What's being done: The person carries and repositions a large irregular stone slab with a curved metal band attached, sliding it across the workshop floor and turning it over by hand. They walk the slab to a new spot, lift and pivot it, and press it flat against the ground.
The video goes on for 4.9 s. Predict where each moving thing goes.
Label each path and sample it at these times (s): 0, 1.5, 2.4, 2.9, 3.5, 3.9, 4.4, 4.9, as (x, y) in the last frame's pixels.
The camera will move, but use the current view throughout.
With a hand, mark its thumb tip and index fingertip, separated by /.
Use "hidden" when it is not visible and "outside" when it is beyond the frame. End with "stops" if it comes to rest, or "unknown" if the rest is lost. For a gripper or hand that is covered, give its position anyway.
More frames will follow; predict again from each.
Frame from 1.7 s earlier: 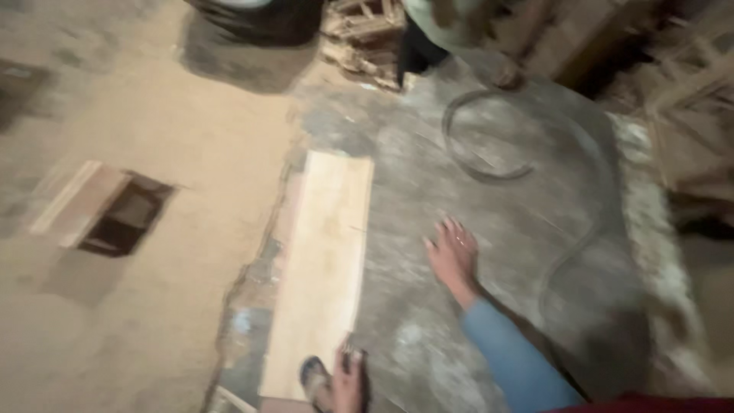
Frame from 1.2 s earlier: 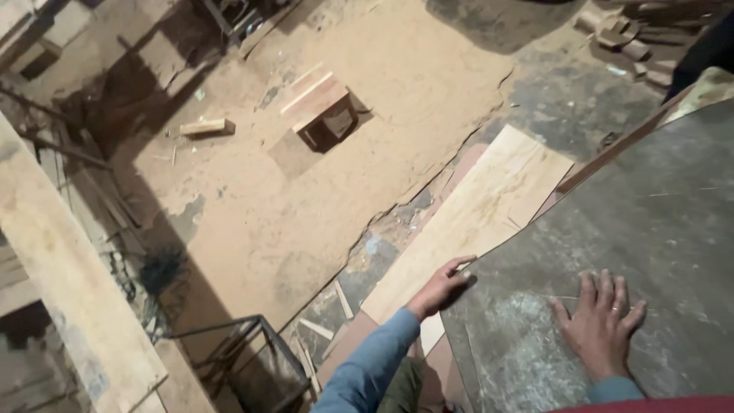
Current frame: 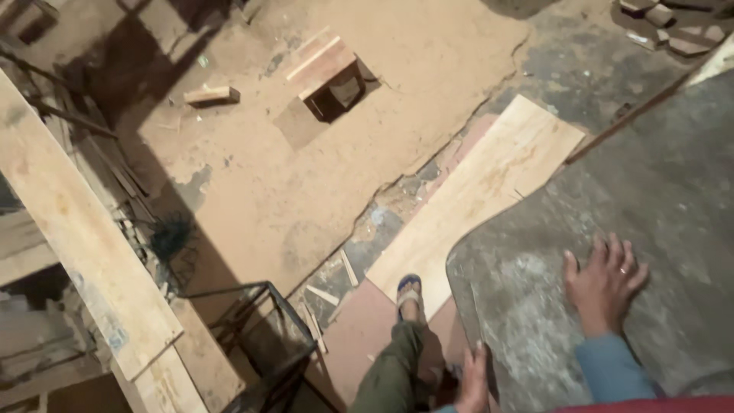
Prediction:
left hand: (480, 334)/(470, 339) (456, 366)/(456, 366) (474, 386)/(473, 387) (471, 379)/(468, 380) (458, 363)/(461, 370) (459, 366)/(463, 368) (453, 363)/(464, 351) (452, 348)/(473, 336)
right hand: (564, 253)/(597, 233) outside outside outside outside outside outside outside

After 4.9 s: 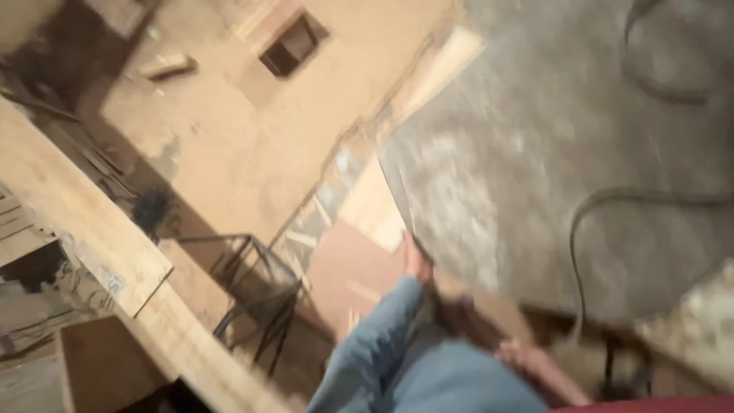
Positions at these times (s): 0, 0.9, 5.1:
left hand: (401, 227)/(422, 222) (374, 181)/(393, 170) (452, 268)/(444, 261)
right hand: (514, 340)/(506, 342) (489, 266)/(482, 231) (498, 262)/(490, 236)

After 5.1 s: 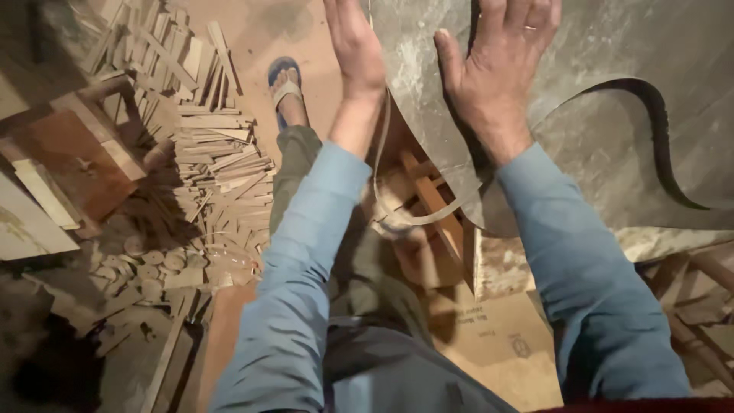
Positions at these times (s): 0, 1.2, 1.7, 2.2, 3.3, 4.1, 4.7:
large grey marble-patterned slab: (596, 52) (596, 52) (596, 52) (596, 52) outside outside outside
long flexible edge band strip: (631, 85) hidden hidden (640, 90) (671, 142) (566, 109) outside

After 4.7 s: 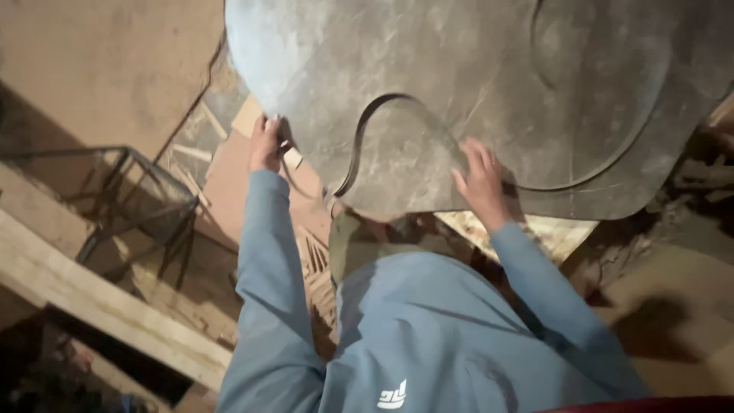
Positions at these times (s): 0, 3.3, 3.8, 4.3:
large grey marble-patterned slab: (470, 75) (398, 117) stops
long flexible edge band strip: (413, 103) hidden hidden (481, 259)
right hand: (455, 171)/(465, 145) (390, 159)/(383, 136) (388, 159)/(378, 137) (383, 157)/(375, 135)

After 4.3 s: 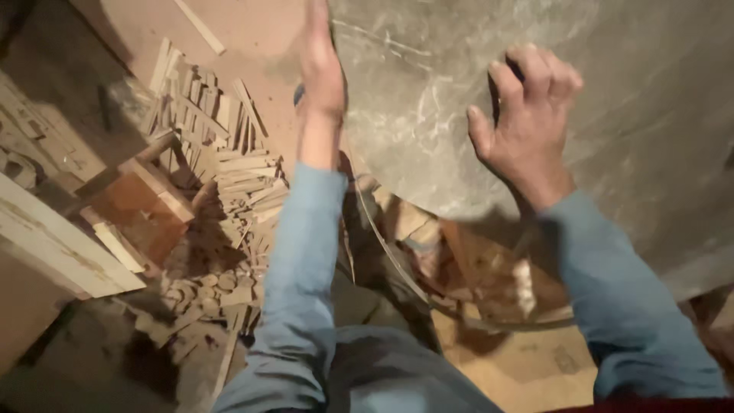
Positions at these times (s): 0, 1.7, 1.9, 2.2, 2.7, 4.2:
long flexible edge band strip: (493, 326) hidden hidden (496, 341) (463, 333) (479, 335)
right hand: (470, 110)/(495, 68) (476, 114)/(499, 77) (478, 112)/(502, 80) (479, 111)/(501, 83) (480, 96)/(499, 74) (487, 103)/(503, 83)

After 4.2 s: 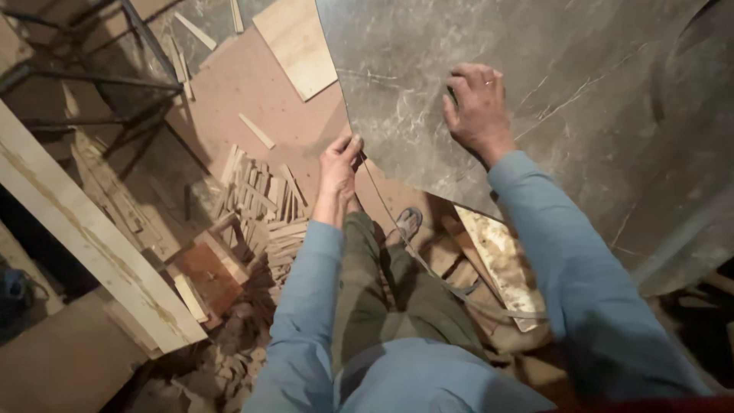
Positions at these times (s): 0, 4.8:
long flexible edge band strip: (505, 313) (639, 272)
left hand: (358, 139)/(360, 137) (373, 161)/(374, 165)

